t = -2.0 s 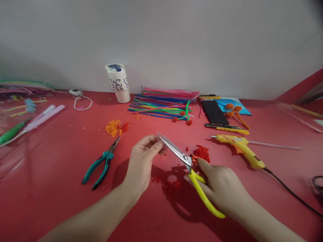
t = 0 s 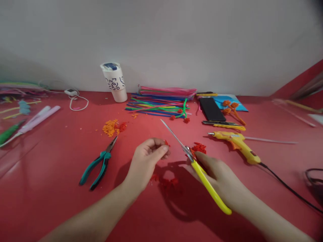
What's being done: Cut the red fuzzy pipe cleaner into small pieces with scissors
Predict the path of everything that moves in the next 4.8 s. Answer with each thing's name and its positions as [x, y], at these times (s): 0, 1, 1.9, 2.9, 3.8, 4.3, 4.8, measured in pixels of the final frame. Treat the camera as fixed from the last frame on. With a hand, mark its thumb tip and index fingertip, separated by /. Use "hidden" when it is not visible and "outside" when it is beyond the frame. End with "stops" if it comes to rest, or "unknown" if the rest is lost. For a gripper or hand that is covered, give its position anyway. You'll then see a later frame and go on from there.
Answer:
yellow-handled scissors: [192, 159] [209, 146] [206, 149] [216, 138] [207, 144] stops
left hand: [167, 147]/[167, 149] [181, 164]/[183, 169] [180, 169]/[181, 175] [164, 148]/[163, 154] [172, 161]/[166, 134] [171, 168]/[172, 137] [166, 137]/[159, 119]
right hand: [186, 166]/[194, 170] [193, 159]/[197, 163] [193, 163]/[198, 167] [203, 149]/[209, 155] [198, 152]/[201, 157] [198, 155]/[202, 159] [198, 155]/[201, 159]

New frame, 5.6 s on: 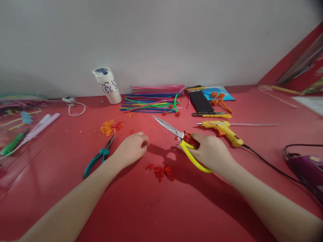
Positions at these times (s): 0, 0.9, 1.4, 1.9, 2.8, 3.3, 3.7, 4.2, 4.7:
yellow-handled scissors: [182, 138] [175, 139] [176, 143] [178, 145] [178, 155] [178, 155] [178, 155] [179, 151] [171, 132]
small red pipe cleaner piece: hidden [167, 148] [168, 149] [153, 137] [149, 135] [148, 135] [149, 135] [150, 135] [163, 147]
left hand: [144, 145]/[147, 147] [168, 152]/[168, 153] [169, 154]/[169, 154] [155, 140]/[153, 141] [152, 139]/[150, 139] [151, 139]/[150, 138] [151, 139]/[151, 138] [152, 139]/[151, 139] [163, 149]/[163, 150]
right hand: [183, 144]/[193, 147] [171, 150]/[172, 151] [171, 151]/[173, 152] [177, 153]/[185, 152] [178, 160]/[187, 160] [178, 160]/[186, 159] [177, 161]/[186, 160] [177, 156]/[190, 158] [163, 147]/[167, 147]

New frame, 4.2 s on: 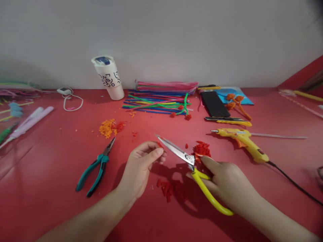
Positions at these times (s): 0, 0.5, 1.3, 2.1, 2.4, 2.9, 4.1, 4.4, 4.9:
yellow-handled scissors: [192, 165] [187, 144] [193, 159] [189, 168] [189, 168] [188, 169] [197, 153] [203, 148] [197, 158]
small red pipe cleaner piece: [160, 145] [176, 164] [163, 147] [159, 143] [156, 141] [155, 141] [174, 156] [186, 170] [182, 166]
left hand: [162, 151]/[161, 151] [177, 166]/[176, 168] [163, 151]/[162, 151] [160, 149]/[162, 150] [159, 148]/[159, 149] [158, 148]/[158, 147] [173, 160]/[175, 164] [185, 172]/[186, 179] [183, 171]/[181, 170]
right hand: [190, 172]/[206, 175] [178, 163]/[182, 163] [191, 171]/[203, 170] [187, 178]/[201, 174] [189, 176]/[200, 176] [187, 178]/[200, 178] [187, 163]/[191, 168] [188, 164]/[190, 169] [188, 168]/[197, 172]

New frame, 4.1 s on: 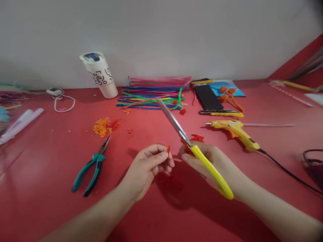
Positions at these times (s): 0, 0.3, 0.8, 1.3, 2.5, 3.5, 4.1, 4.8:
yellow-handled scissors: [190, 145] [196, 139] [191, 150] [184, 158] [183, 162] [197, 149] [199, 149] [200, 144]
small red pipe cleaner piece: [169, 149] [180, 162] [177, 159] [153, 139] [149, 135] [164, 147] [180, 163] [181, 163]
left hand: [168, 154]/[169, 157] [179, 164]/[180, 171] [177, 163]/[176, 163] [155, 144]/[155, 144] [150, 142]/[151, 142] [164, 152]/[164, 152] [178, 163]/[181, 169] [180, 167]/[177, 172]
right hand: [182, 156]/[185, 160] [182, 156]/[185, 162] [183, 161]/[192, 164] [184, 166]/[194, 164] [184, 169]/[195, 170] [185, 160]/[188, 164] [186, 164]/[188, 166] [184, 159]/[188, 164]

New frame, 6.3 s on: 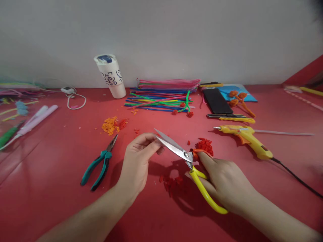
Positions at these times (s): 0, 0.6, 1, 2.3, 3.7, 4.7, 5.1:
yellow-handled scissors: [190, 162] [189, 163] [189, 163] [212, 141] [200, 152] [199, 153] [207, 147]
left hand: [160, 141]/[160, 143] [158, 141]/[159, 141] [158, 140]/[159, 142] [178, 163]/[179, 166] [187, 170]/[182, 160] [187, 171]/[186, 171] [165, 146]/[160, 157]
right hand: [192, 169]/[199, 168] [191, 170]/[199, 169] [191, 170]/[200, 170] [201, 152]/[206, 158] [188, 166]/[189, 167] [190, 168]/[194, 171] [197, 160]/[201, 164]

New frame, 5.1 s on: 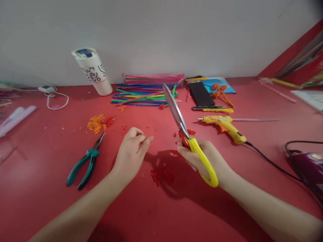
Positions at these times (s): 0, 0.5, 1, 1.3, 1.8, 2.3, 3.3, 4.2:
yellow-handled scissors: [188, 136] [179, 147] [177, 148] [175, 152] [174, 153] [173, 154] [177, 148] [183, 145]
small red pipe cleaner piece: [170, 155] [169, 155] [147, 133] [142, 130] [141, 129] [140, 129] [152, 137] [168, 154]
left hand: [150, 139]/[146, 150] [169, 158]/[171, 161] [149, 137]/[147, 137] [143, 135]/[142, 133] [142, 135]/[142, 136] [142, 135]/[140, 136] [151, 139]/[152, 140] [169, 156]/[168, 157]
right hand: [180, 150]/[183, 153] [171, 156]/[176, 158] [177, 157]/[187, 154] [177, 158]/[184, 155] [174, 161]/[184, 155] [173, 161]/[185, 161] [174, 153]/[181, 156] [173, 155]/[182, 157]

